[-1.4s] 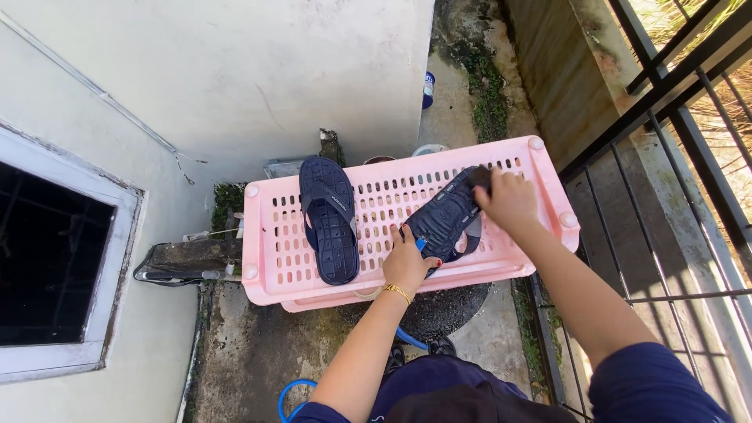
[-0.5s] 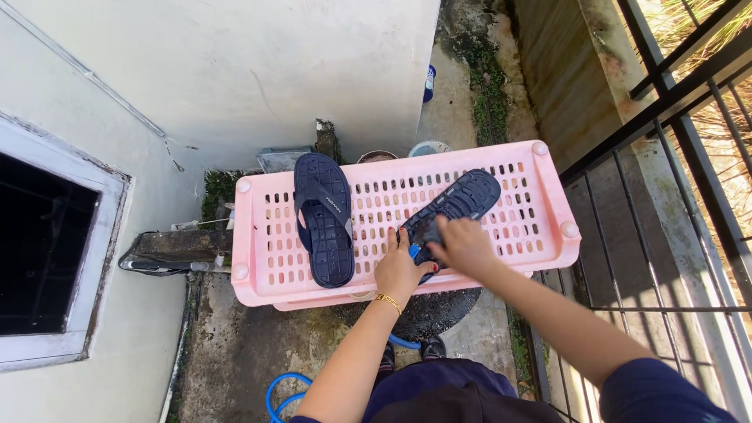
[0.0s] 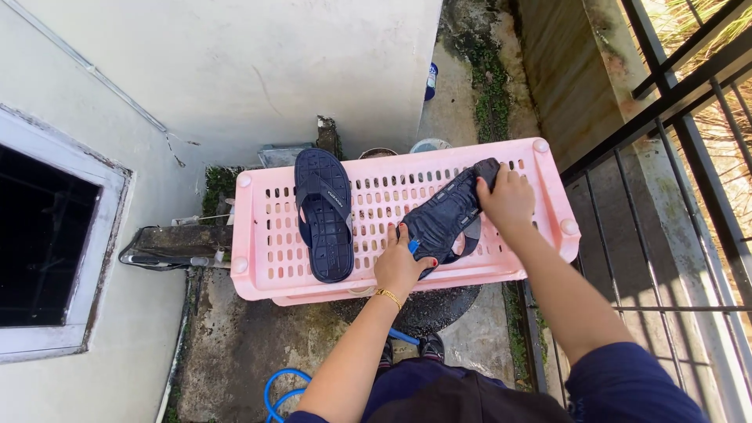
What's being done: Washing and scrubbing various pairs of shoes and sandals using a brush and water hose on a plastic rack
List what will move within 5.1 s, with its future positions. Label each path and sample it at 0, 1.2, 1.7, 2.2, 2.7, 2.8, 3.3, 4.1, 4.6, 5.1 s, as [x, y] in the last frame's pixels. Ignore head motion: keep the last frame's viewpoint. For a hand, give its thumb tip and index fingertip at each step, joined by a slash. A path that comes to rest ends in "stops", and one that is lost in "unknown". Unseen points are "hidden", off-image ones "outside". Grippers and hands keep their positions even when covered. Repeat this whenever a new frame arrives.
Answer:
navy flip-flop: [449, 211] [456, 206] [446, 213] [442, 218] [447, 209] [437, 220] [439, 219] [483, 143] [473, 215] [471, 218]
navy flip-flop: [324, 215] [324, 215] [324, 215] [324, 215] [324, 215] [324, 215] [324, 215] [324, 215] [321, 213] [348, 216]
black scrub brush: [486, 173] [429, 227] [454, 205] [463, 189] [432, 223] [466, 181] [492, 187] [519, 169] [454, 278] [391, 236]
blue water hose: [412, 246] [412, 247] [412, 245] [411, 247] [411, 246] [410, 246] [408, 245] [334, 265] [314, 269] [343, 276]
left hand: [436, 263]/[402, 226] [438, 264]/[403, 227] [435, 261]/[403, 225] [435, 263]/[402, 227] [434, 263]/[402, 226] [433, 262]/[401, 226] [434, 262]/[403, 225] [356, 258]/[342, 277] [338, 267]/[302, 263] [364, 277]/[359, 279]
right hand: [478, 180]/[502, 166] [422, 237]/[433, 215] [449, 215]/[464, 194] [450, 199]/[474, 182] [427, 234]/[437, 210] [461, 189]/[481, 169] [462, 205]/[506, 194] [503, 166]/[514, 147] [460, 287]/[456, 265] [388, 258]/[405, 237]

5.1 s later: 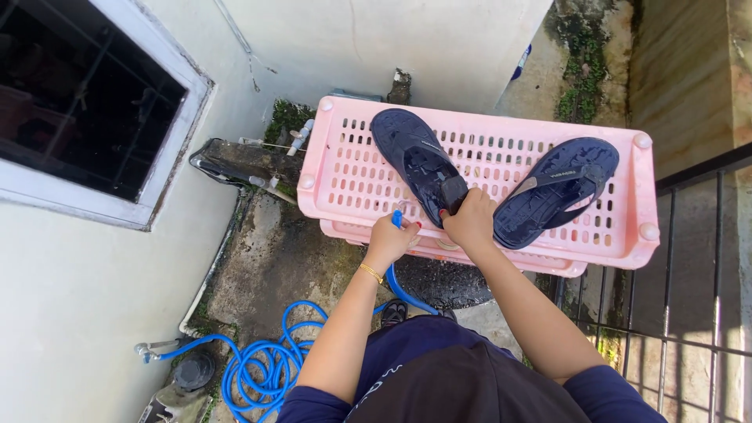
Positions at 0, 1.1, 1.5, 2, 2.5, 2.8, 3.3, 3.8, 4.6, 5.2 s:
navy flip-flop: [419, 162] [435, 202] [443, 190] [439, 203] [445, 204] [439, 207] [428, 180] [410, 168] [446, 165] [440, 165]
black scrub brush: [454, 194] [487, 170] [432, 196] [448, 188] [482, 168] [454, 182] [508, 158] [463, 234] [498, 131] [455, 152]
blue water hose: [397, 220] [394, 218] [408, 218] [402, 226] [407, 222] [405, 223] [369, 203] [421, 215] [410, 198] [404, 199]
left hand: [417, 226]/[410, 227] [417, 235]/[394, 187] [427, 251]/[395, 199] [423, 258]/[397, 206] [424, 259]/[401, 204] [422, 257]/[401, 205] [387, 212]/[357, 180] [452, 219]/[408, 197] [423, 224]/[402, 183] [423, 223]/[401, 185]
right hand: [444, 214]/[468, 199] [486, 199]/[499, 155] [423, 210]/[432, 187] [446, 202]/[455, 178] [477, 179]/[495, 159] [452, 192]/[466, 169] [489, 176]/[502, 158] [444, 228]/[444, 232] [490, 141]/[509, 120] [445, 172]/[455, 146]

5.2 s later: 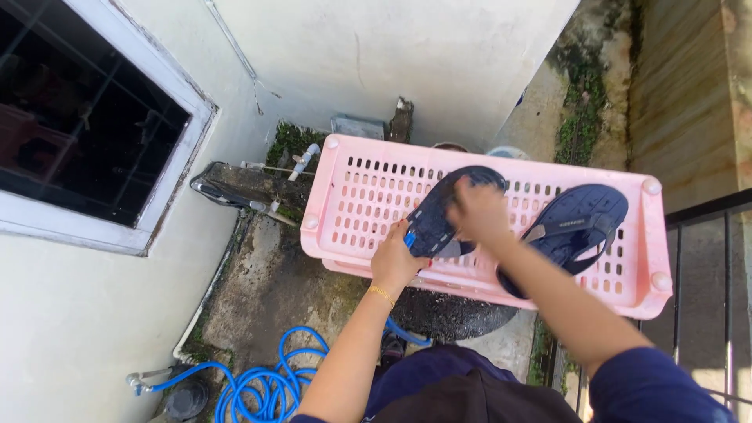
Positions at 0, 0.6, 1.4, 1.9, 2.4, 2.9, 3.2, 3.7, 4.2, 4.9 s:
navy flip-flop: [447, 209] [455, 202] [456, 203] [456, 206] [454, 204] [446, 209] [444, 208] [436, 200] [411, 241] [402, 235]
black scrub brush: [461, 190] [432, 198] [430, 209] [428, 229] [443, 216] [482, 181] [494, 175] [459, 138] [446, 176] [450, 226]
blue water hose: [409, 240] [409, 239] [408, 238] [407, 238] [407, 238] [405, 240] [403, 239] [412, 253] [404, 262] [425, 236]
left hand: [428, 265]/[405, 224] [428, 263]/[403, 223] [430, 263]/[405, 223] [426, 263]/[403, 223] [428, 262]/[404, 222] [428, 264]/[403, 224] [426, 263]/[401, 222] [435, 269]/[418, 243] [417, 274]/[408, 238] [439, 265]/[433, 218]
right hand: [450, 209]/[461, 185] [428, 211]/[441, 188] [424, 214]/[437, 192] [422, 240]/[429, 217] [446, 231]/[452, 207] [479, 192]/[493, 171] [469, 187]/[508, 185] [441, 161]/[466, 139] [423, 197]/[453, 164] [440, 232]/[462, 211]

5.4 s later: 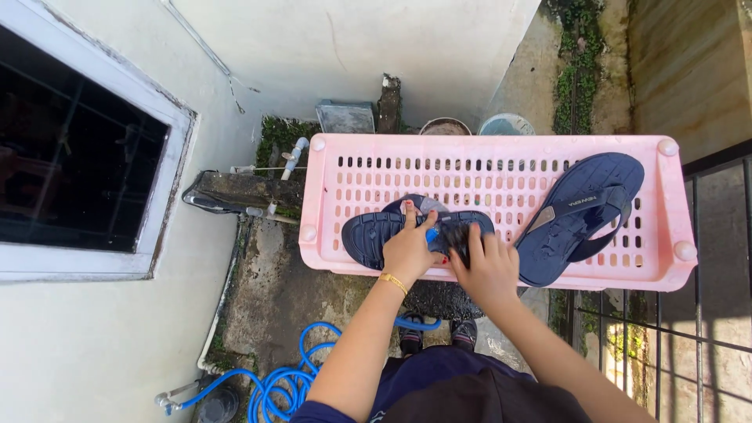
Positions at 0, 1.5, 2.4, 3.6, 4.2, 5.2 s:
navy flip-flop: [578, 217] [578, 217] [578, 217] [578, 217] [578, 217] [626, 198]
navy flip-flop: [414, 237] [413, 238] [426, 237] [627, 243] [647, 246] [692, 216]
black scrub brush: [458, 240] [461, 247] [497, 199] stops
blue water hose: [431, 236] [430, 237] [329, 265] [406, 228] stops
left hand: [447, 262]/[436, 214] [444, 265]/[435, 214] [346, 259]/[337, 248] [426, 231]/[419, 222] stops
right hand: [452, 251]/[473, 227] [452, 256]/[474, 234] [387, 237]/[388, 203] [630, 219]/[618, 198] [636, 229]/[632, 174] [677, 200]/[667, 201]

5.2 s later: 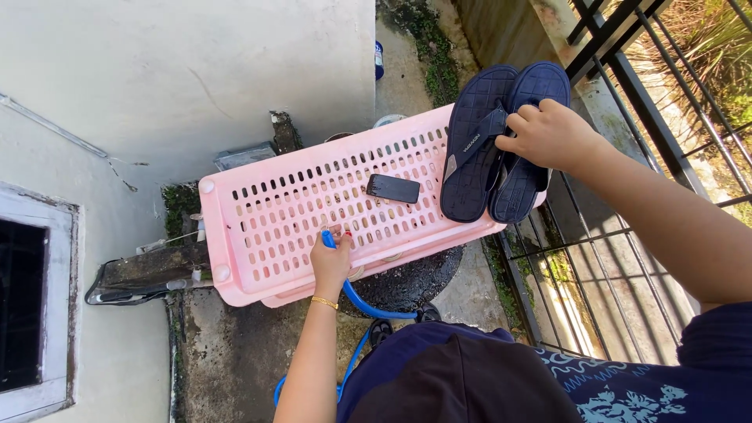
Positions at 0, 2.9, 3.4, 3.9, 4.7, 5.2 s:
blue water hose: [328, 239] hidden hidden [509, 311] [339, 315] [327, 279]

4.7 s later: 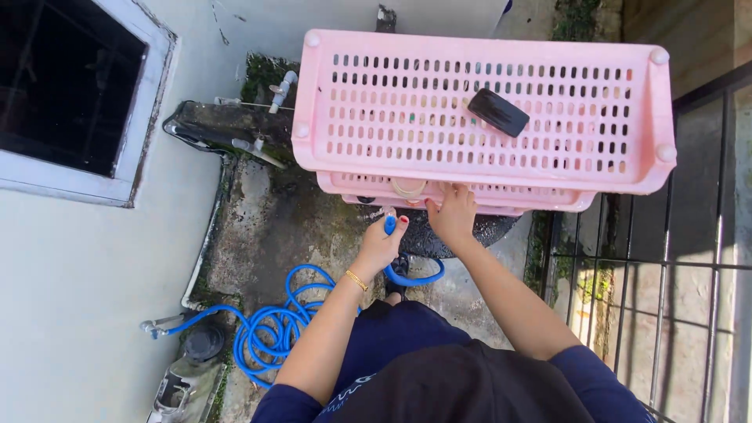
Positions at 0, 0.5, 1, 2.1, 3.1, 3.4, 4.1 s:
black scrub brush: [498, 113] [498, 113] [498, 113] [498, 113] [490, 167] [493, 172] [482, 168]
blue water hose: [389, 224] [391, 186] [420, 199] [426, 214] [392, 143] [436, 93] [429, 104]
white clog with charms: [408, 186] [420, 193] [446, 211] [528, 258] [371, 103] stops
white clog with charms: hidden hidden hidden [578, 221] [446, 120] stops
left hand: [405, 217]/[399, 236] [397, 187]/[399, 200] [430, 197]/[429, 211] [436, 214]/[438, 225] [407, 135]/[402, 141] [451, 90]/[435, 90] [434, 111]/[421, 96]
right hand: [427, 203]/[446, 188] [436, 151]/[446, 142] [480, 197]/[478, 187] [561, 260]/[553, 257] [479, 166]/[490, 155] [492, 186]/[498, 158] [479, 182]/[493, 152]

